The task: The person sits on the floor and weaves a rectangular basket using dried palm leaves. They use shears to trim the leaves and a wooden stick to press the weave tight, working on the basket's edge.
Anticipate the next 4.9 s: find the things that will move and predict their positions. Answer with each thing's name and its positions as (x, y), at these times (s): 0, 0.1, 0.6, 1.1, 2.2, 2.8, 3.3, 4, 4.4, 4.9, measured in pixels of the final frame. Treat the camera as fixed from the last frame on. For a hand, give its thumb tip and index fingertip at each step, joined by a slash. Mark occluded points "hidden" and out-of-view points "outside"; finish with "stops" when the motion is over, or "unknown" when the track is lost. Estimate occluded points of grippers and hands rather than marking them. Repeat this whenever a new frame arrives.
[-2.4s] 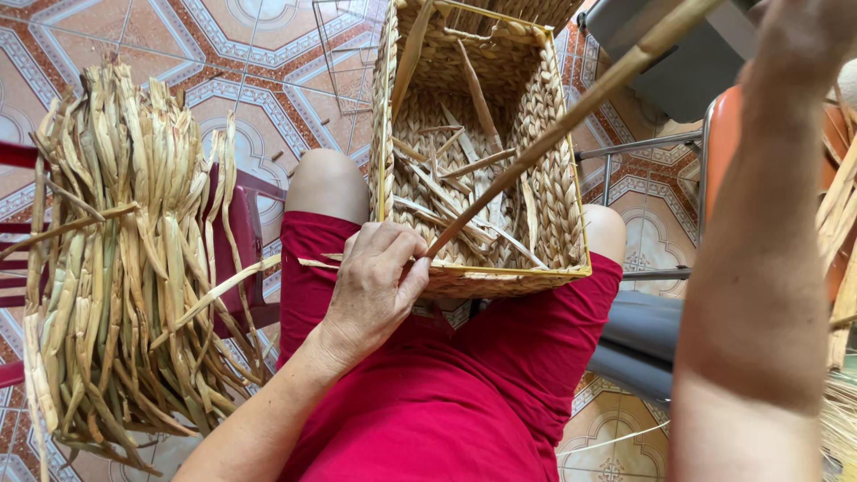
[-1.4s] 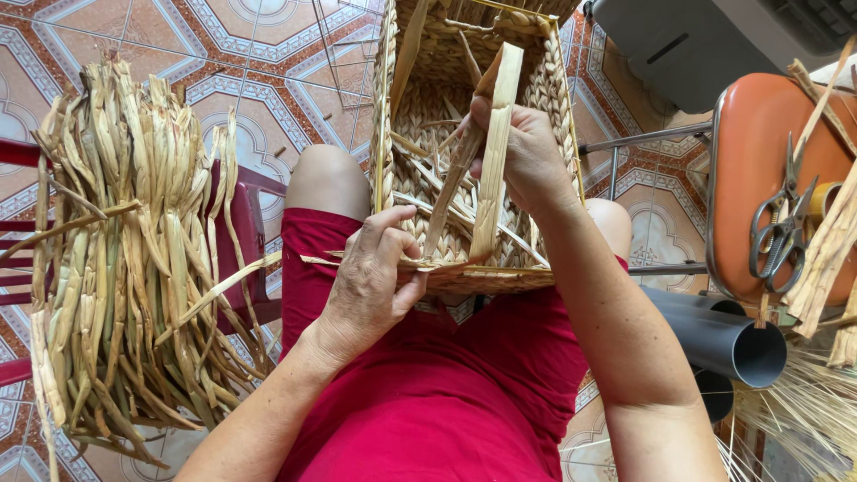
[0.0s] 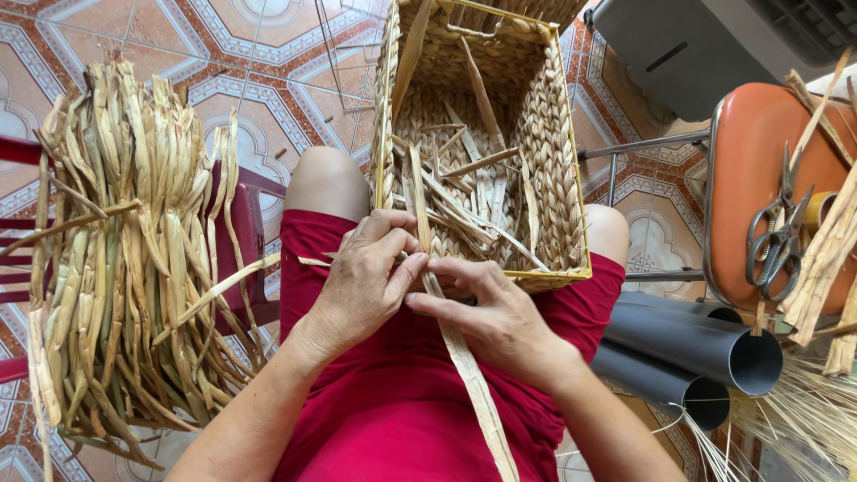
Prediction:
long dried leaf strip: (449, 328) (491, 354) (488, 398) (559, 365) (508, 125) (597, 114) (639, 50) (574, 73) (565, 72) (493, 65)
left hand: (422, 257)/(412, 253) (420, 258)/(410, 254) (422, 258)/(409, 252) (411, 268)/(427, 261) (430, 274)/(430, 252) (436, 258)/(435, 246) (439, 272)/(438, 257) (432, 275)/(428, 258) (427, 275)/(425, 256) (421, 279)/(427, 256)
right hand: (445, 317)/(416, 303) (442, 320)/(431, 304) (437, 317)/(422, 305) (515, 357)/(490, 350) (585, 24)/(569, 6) (699, 29)/(653, 37) (631, 28)/(605, 58) (554, 77)/(541, 93) (545, 74)/(531, 91) (469, 136)/(463, 148)

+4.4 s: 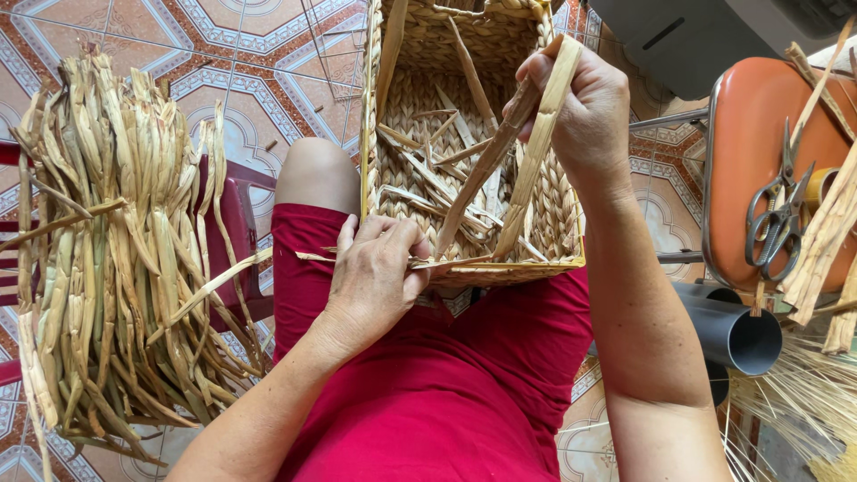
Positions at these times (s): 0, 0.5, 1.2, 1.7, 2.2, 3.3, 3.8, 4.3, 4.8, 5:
long dried leaf strip: (557, 54) (482, 48) (510, 51) (495, 53) (510, 58) (434, 154) (425, 166) (461, 334) (536, 406) (420, 359)
left hand: (421, 268)/(418, 250) (415, 274)/(420, 250) (428, 272)/(420, 256) (412, 274)/(417, 250) (421, 273)/(420, 248) (445, 302)/(414, 258) (421, 252)/(419, 242) (421, 245)/(414, 241) stops
right hand: (536, 57)/(523, 75) (459, 124)/(454, 137) (458, 185)/(453, 195) (450, 186)/(449, 198) (447, 205)/(450, 204) (471, 196)/(462, 173) (449, 303)/(452, 300) (453, 310)/(432, 293) (478, 343)/(452, 314) (440, 307)/(416, 298)

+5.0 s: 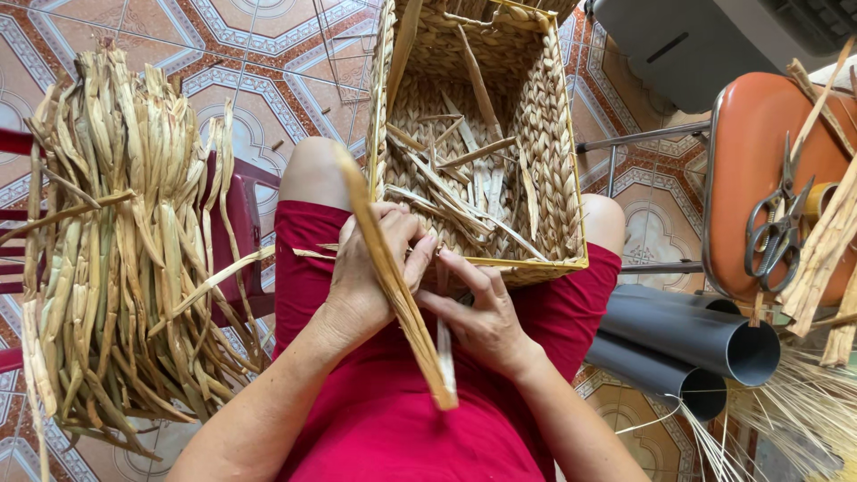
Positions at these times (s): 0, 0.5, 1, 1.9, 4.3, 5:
long dried leaf strip: (422, 355) (360, 400) (374, 396) (469, 403) (589, 112) (515, 100)
left hand: (432, 242)/(420, 240) (433, 241)/(422, 241) (430, 253)/(426, 243) (438, 265)/(439, 255) (436, 269)/(434, 253) (436, 259)/(431, 244)
right hand: (442, 304)/(420, 295) (447, 289)/(467, 264) (481, 294)/(477, 291) (475, 310)/(441, 287) outside/(614, 35) (503, 119)/(480, 148)

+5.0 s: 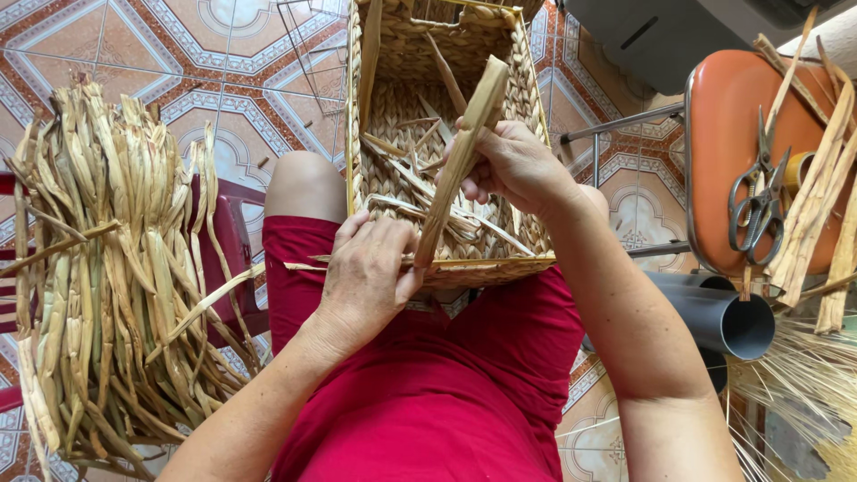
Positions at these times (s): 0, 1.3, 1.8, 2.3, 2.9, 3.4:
long dried leaf strip: (482, 100) (467, 374) (495, 387) (590, 354) (515, 130) (544, 115)
right hand: (474, 119)/(454, 150) (597, 445)/(568, 457) (534, 358)/(519, 371) (493, 314)/(474, 298) (531, 100)/(521, 87) (615, 18)/outside

